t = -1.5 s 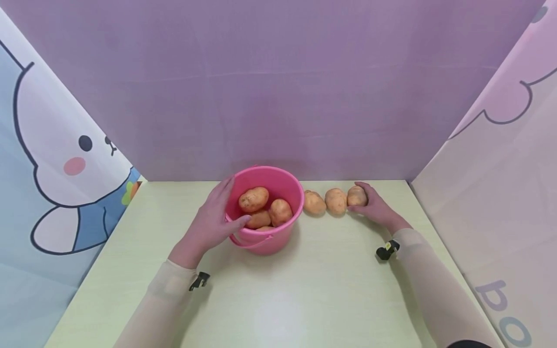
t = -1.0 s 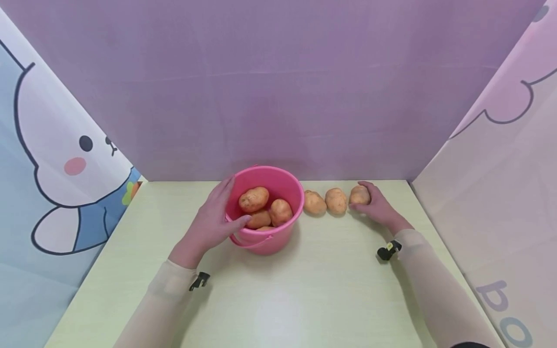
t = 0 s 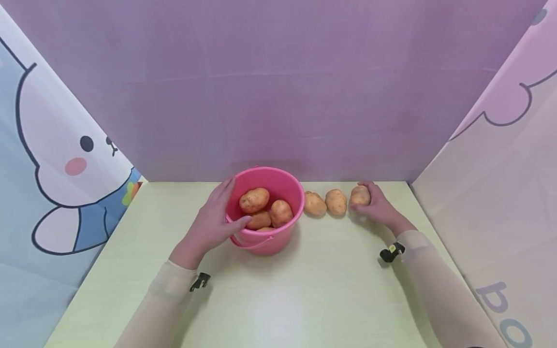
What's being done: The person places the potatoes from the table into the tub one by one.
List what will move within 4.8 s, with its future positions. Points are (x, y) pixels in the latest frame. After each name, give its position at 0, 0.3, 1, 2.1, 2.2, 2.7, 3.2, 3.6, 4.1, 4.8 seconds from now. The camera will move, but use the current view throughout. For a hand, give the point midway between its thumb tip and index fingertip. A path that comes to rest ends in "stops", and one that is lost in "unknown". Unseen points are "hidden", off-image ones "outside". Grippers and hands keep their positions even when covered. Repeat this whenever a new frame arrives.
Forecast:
light brown potato: (360, 197) (359, 197) (354, 195) (343, 191) (342, 191) (337, 189) (333, 185) (330, 185) (325, 185) (317, 182)
right hand: (354, 195) (353, 194) (348, 194) (337, 192) (335, 192) (329, 191) (324, 186) (321, 185) (317, 186) (307, 184)

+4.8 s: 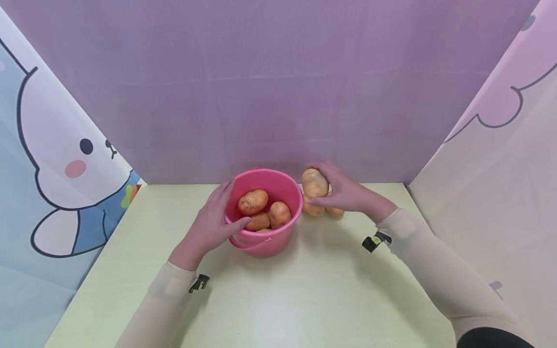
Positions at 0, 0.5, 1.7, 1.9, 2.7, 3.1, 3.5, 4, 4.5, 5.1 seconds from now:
light brown potato: (315, 184) (308, 182) (282, 189) (280, 189) (273, 198) (271, 201) (270, 203) (268, 203) (271, 219) (271, 219)
right hand: (306, 186) (297, 185) (271, 192) (269, 193) (262, 201) (259, 204) (258, 206) (257, 208) (259, 210) (270, 200)

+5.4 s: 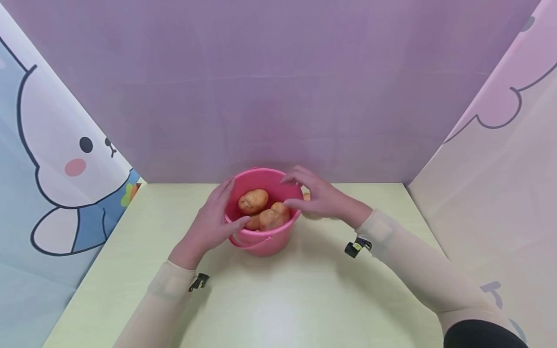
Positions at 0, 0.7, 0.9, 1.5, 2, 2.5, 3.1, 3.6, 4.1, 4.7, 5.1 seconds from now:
right hand: (281, 196) (311, 200) (318, 202) (324, 208) (328, 210) (331, 209) (333, 204) (330, 201) (327, 201) stops

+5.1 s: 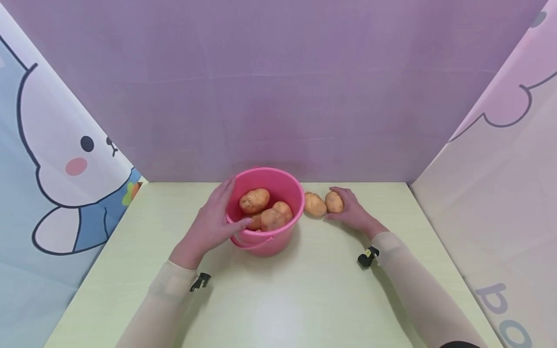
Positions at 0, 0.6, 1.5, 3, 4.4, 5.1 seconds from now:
light brown potato: (334, 202) (335, 202) (336, 202) (339, 200) (339, 193) (338, 188)
right hand: (326, 203) (327, 202) (328, 202) (332, 199) (331, 193) (329, 189)

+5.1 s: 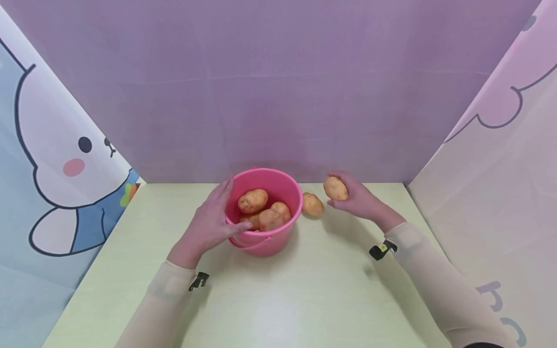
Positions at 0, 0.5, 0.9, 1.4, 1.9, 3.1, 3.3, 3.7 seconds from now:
light brown potato: (336, 189) (332, 186) (329, 184) (326, 183) (320, 180) (286, 183) (281, 186) (271, 191)
right hand: (327, 189) (322, 186) (319, 184) (315, 183) (309, 181) (274, 187) (268, 190) (259, 194)

